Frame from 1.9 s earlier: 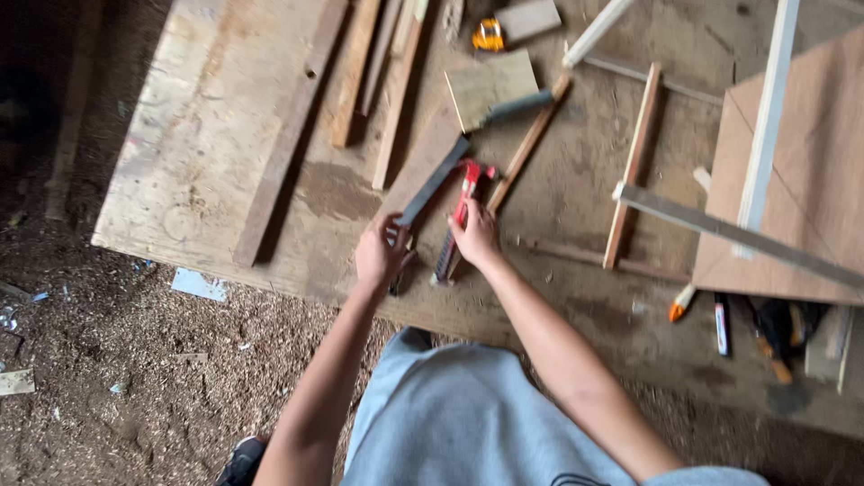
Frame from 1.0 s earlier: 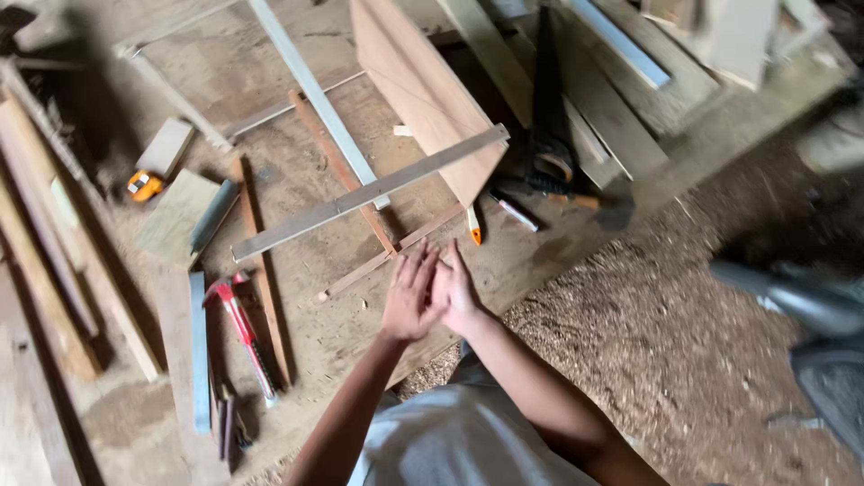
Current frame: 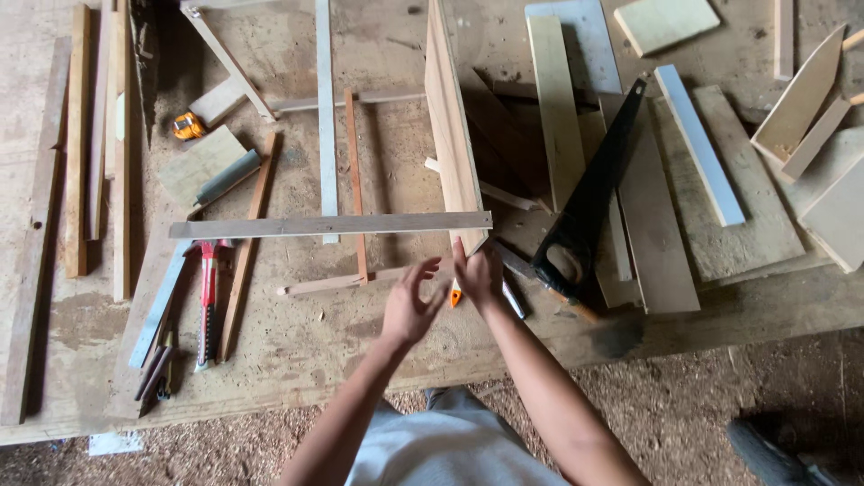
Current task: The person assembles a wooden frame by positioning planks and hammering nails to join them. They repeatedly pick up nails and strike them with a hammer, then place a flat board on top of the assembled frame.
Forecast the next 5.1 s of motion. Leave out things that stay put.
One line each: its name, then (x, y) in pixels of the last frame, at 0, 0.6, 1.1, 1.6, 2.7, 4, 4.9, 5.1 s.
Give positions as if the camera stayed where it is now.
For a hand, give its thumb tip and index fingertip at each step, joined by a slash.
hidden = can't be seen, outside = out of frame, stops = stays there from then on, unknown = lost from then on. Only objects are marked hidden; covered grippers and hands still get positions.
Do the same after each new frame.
wooden frame with plywood panel: (365, 151) (295, 140) (251, 149) (280, 104) (326, 155) (399, 170) stops
grey cylindrical tube: (227, 178) (227, 178) (227, 178) (227, 178) (227, 178) (227, 178) (275, 156) (309, 134)
small square plywood piece: (200, 165) (200, 165) (200, 165) (200, 165) (200, 165) (200, 165) (230, 161) (259, 156)
left hand: (451, 286)/(437, 259) (401, 235)/(386, 219) (324, 279)/(322, 275) (57, 156)/outside (226, 177)/(173, 140) (104, 273)/(100, 260) (151, 260)/(148, 232) (144, 257)/(147, 230)
right hand: (455, 241)/(458, 267) (381, 265)/(387, 248) (371, 188)/(342, 173) (216, 173)/(237, 159) (166, 296)/(177, 286) (147, 280)/(157, 274) (213, 184)/(210, 192) (213, 180)/(216, 176)

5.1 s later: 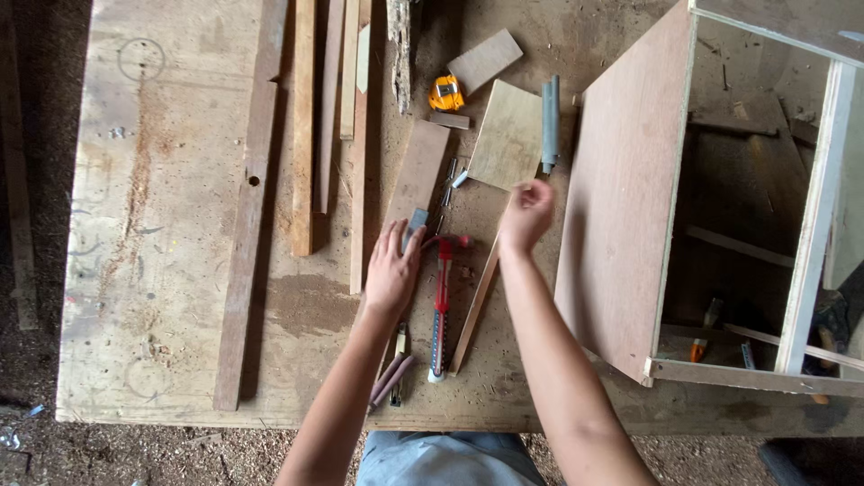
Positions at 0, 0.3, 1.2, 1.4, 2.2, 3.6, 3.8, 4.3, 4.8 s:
wooden frame with plywood panel: (736, 209) (736, 209) (736, 209) (736, 209) (736, 209) (736, 209) (736, 209) (736, 209) (684, 215)
red claw hammer: (441, 297) (441, 297) (441, 297) (441, 297) (441, 297) (568, 376) (574, 386) (675, 378) (668, 306)
small metal nail: hidden hidden hidden hidden (439, 222) (523, 359) (553, 389) (630, 374) hidden
left hand: (409, 249)/(418, 221) (429, 261)/(420, 222) (430, 261)/(419, 231) (429, 259)/(419, 230) (444, 242)/(442, 224) (532, 367)/(534, 361) (561, 393)/(556, 384) (634, 381)/(631, 368) (629, 320)/(623, 304)
right hand: (516, 182)/(523, 180) (446, 218)/(453, 221) (447, 213)/(455, 221) (442, 220)/(453, 225) (448, 218)/(442, 226) (543, 371)/(552, 378) (563, 387)/(572, 390) (653, 379)/(660, 387) (654, 312)/(669, 312)

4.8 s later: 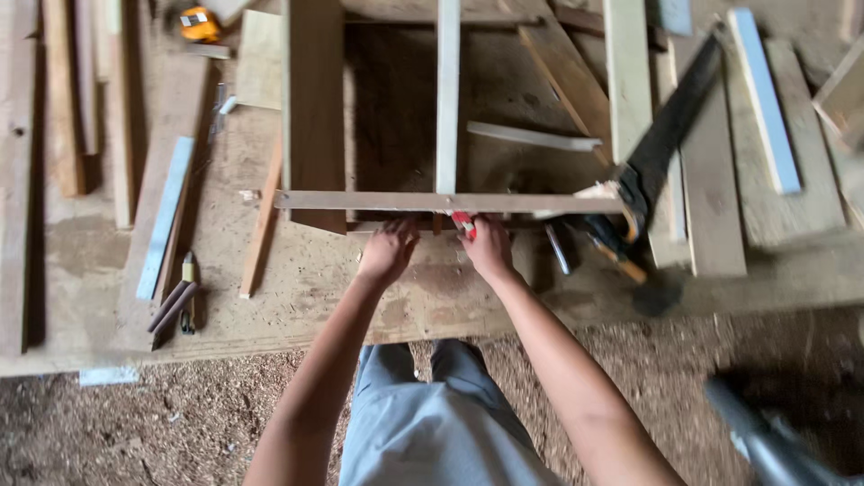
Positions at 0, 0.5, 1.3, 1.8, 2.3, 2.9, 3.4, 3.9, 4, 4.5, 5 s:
wooden frame with plywood panel: (425, 121) (395, 125) (366, 149) (372, 149) (387, 155) stops
red claw hammer: (467, 227) (445, 242) (425, 260) (429, 258) (445, 250) stops
left hand: (420, 243)/(416, 229) (397, 239)/(391, 230) (380, 267)/(375, 254) (382, 269)/(380, 264) (398, 268)/(397, 251) (398, 266)/(396, 261) (399, 236)/(398, 233) (408, 238)/(407, 235) (407, 238)/(406, 235) (396, 240)/(399, 240) (385, 240)/(390, 240)
right hand: (462, 237)/(473, 234) (438, 244)/(444, 234) (419, 262)/(426, 255) (429, 253)/(433, 242) (445, 250)/(448, 251) (445, 250)/(447, 251) (440, 254)/(452, 254) (439, 255)/(450, 226) (440, 255)/(450, 224) (440, 255)/(447, 240) (435, 257)/(449, 229)

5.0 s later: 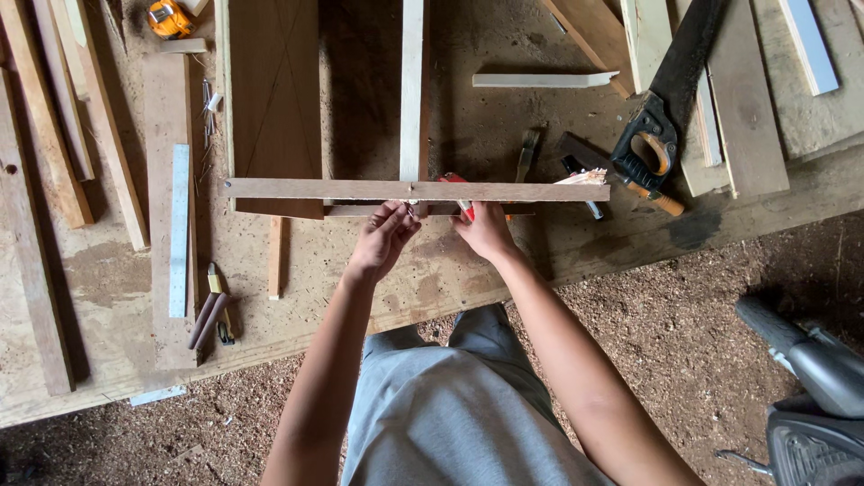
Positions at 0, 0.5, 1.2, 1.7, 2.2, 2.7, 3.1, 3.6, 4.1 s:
red claw hammer: (467, 211) (464, 208) (276, 255) (238, 210) (240, 227) (402, 252) (495, 234) stops
small metal nail: (410, 209) (380, 229) hidden hidden hidden hidden hidden hidden hidden
left hand: (400, 208)/(405, 208) (380, 235)/(380, 228) (207, 204)/(201, 199) (190, 170)/(189, 172) (215, 210)/(210, 204) (375, 253)/(378, 249) (433, 215)/(428, 212) (441, 210)/(434, 203) (449, 214)/(445, 210)
right hand: (452, 221)/(463, 190) (452, 218)/(463, 220) (271, 264)/(279, 256) (222, 216)/(244, 216) (232, 232)/(244, 229) (389, 260)/(404, 266) (483, 231)/(487, 227) (484, 221)/(492, 232) (484, 224)/(491, 233)

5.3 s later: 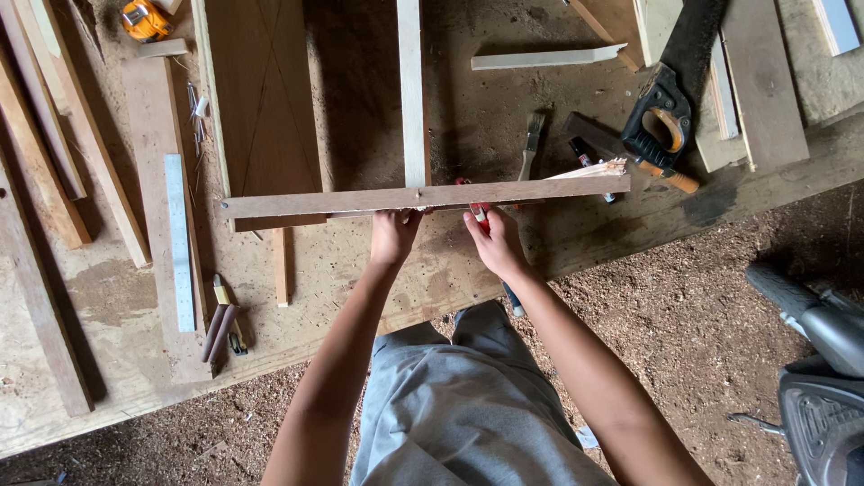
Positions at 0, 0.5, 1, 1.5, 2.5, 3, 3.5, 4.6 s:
red claw hammer: (481, 217) (481, 220) (476, 213) (476, 215) (478, 218) (480, 217) (457, 235) (479, 232)
right hand: (467, 216)/(478, 231) (468, 216)/(477, 229) (463, 210)/(471, 220) (463, 210)/(470, 218) (466, 215)/(474, 229) (466, 216)/(474, 224) (452, 243)/(461, 250) (475, 237)/(481, 227)

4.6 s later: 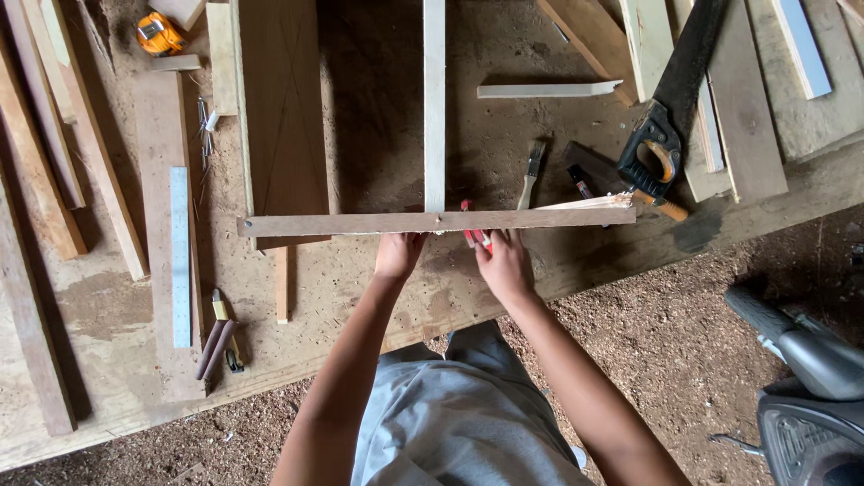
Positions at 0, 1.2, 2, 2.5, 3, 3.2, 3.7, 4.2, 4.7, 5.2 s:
wooden frame with plywood panel: (412, 128) (408, 143) (415, 143) (412, 141) (411, 140) (417, 143) (413, 143) (411, 140) (418, 139) (426, 139)
red claw hammer: (481, 239) (447, 253) (444, 251) (446, 254) (436, 254) (442, 253) (430, 255) (444, 250) (442, 255) (438, 255)
left hand: (427, 228)/(423, 219) (408, 236)/(409, 230) (409, 238)/(411, 232) (403, 241)/(407, 232) (405, 239)/(408, 229) (407, 240)/(410, 230) (405, 239)/(405, 230) (407, 237)/(407, 228) (418, 249)/(403, 217) (413, 214)/(401, 198)
right hand: (476, 244)/(483, 234) (440, 256)/(444, 246) (436, 257)/(439, 248) (433, 254)/(437, 249) (430, 261)/(433, 253) (434, 262)/(438, 253) (431, 262)/(435, 257) (430, 259)/(434, 247) (432, 263)/(438, 248) (430, 261)/(436, 257)

